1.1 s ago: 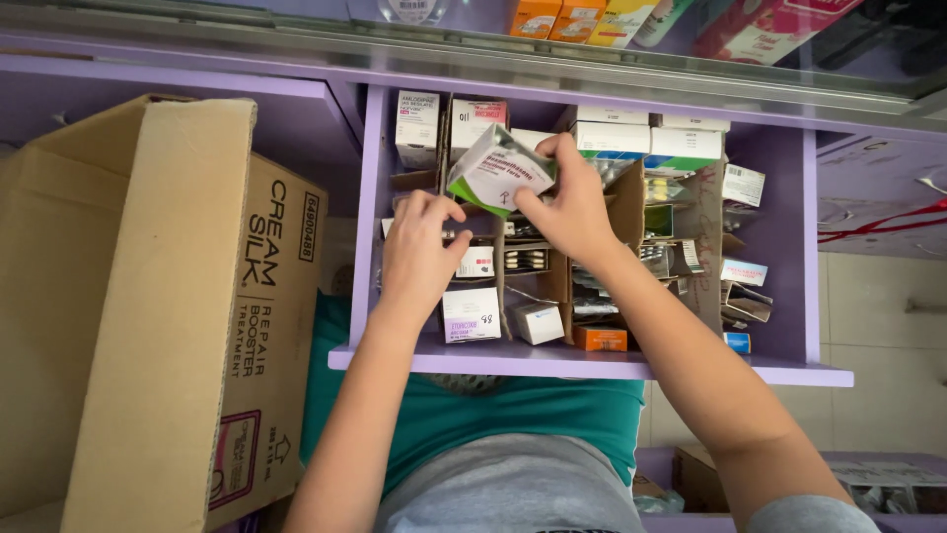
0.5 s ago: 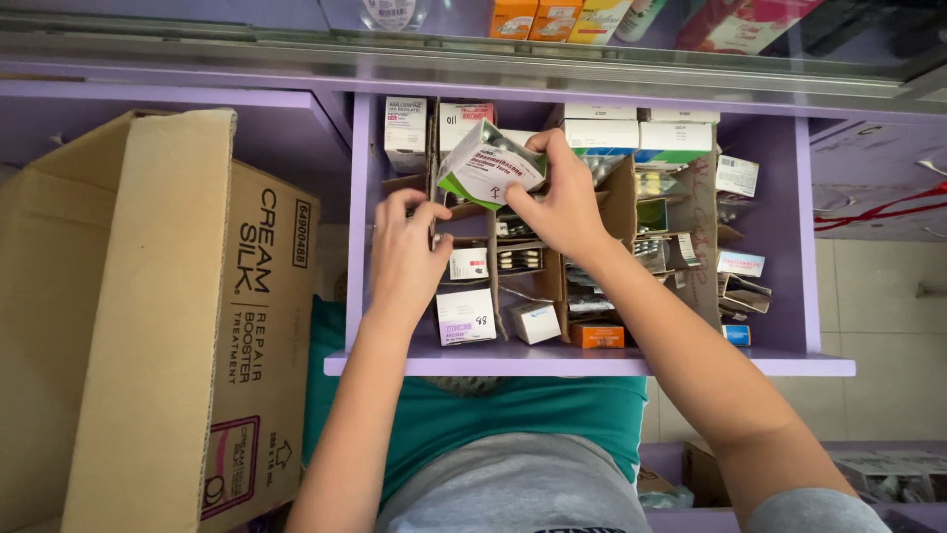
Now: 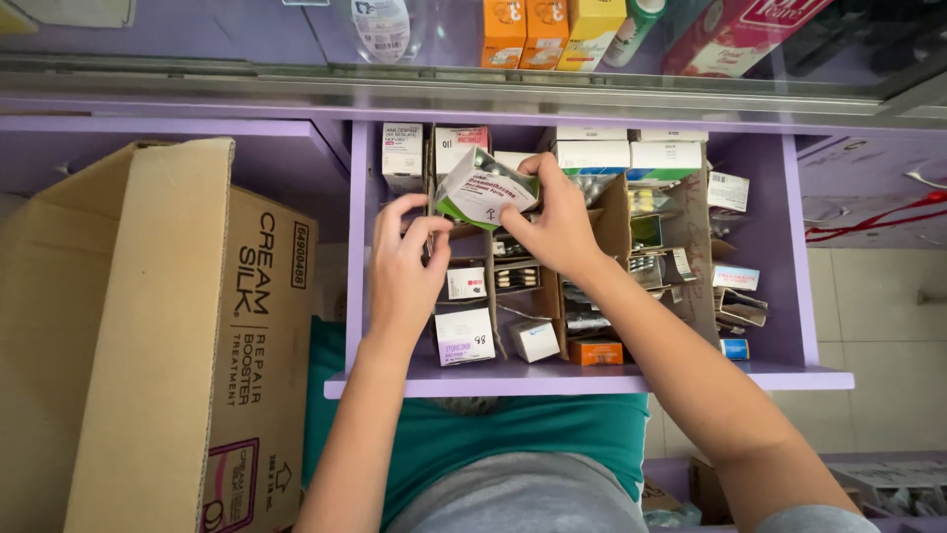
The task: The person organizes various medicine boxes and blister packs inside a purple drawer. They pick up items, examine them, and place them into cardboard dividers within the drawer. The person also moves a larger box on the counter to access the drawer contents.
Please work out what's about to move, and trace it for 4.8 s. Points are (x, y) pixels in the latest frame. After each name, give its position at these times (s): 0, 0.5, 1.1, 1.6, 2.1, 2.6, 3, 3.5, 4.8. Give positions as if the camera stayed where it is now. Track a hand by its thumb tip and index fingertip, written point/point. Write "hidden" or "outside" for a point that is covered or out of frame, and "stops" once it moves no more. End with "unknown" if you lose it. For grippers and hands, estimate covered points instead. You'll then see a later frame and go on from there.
green and white medicine box: (485, 191) (486, 189) (501, 186) (466, 261) (453, 282) (461, 244) (460, 234) (453, 233) (451, 257)
small white box with red label: (466, 283) (477, 284) (431, 225) (415, 213) (427, 216) (408, 211) stops
left hand: (446, 243)/(443, 229) (469, 309)/(485, 275) (427, 241)/(413, 199) (404, 231)/(383, 190) (422, 234)/(409, 190) (408, 227)/(389, 186) (409, 224)/(387, 183) (408, 222)/(390, 179) (410, 222)/(394, 179)
right hand: (506, 206)/(526, 174) (508, 206)/(529, 173) (523, 200)/(542, 172) (490, 272)/(474, 240) (477, 286)/(466, 266) (491, 255)/(479, 229) (489, 250)/(480, 220) (480, 249)/(474, 224) (478, 269)/(466, 253)

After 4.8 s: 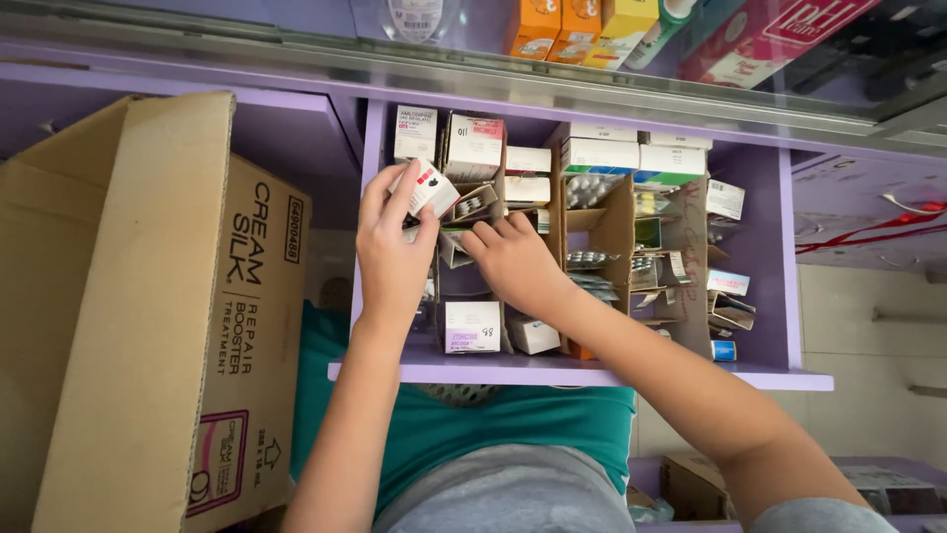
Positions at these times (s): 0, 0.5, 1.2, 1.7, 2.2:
small white box with red label: (428, 191) (429, 191) (436, 182) (436, 181) (425, 168)
left hand: (426, 208)/(415, 164) (426, 209)/(419, 163) (436, 206)/(435, 160) (430, 206)/(425, 157) (421, 195)/(409, 151)
right hand: (485, 261)/(474, 244) (480, 266)/(458, 228) (484, 252)/(461, 228) (484, 243)/(476, 228) (495, 258)/(466, 227)

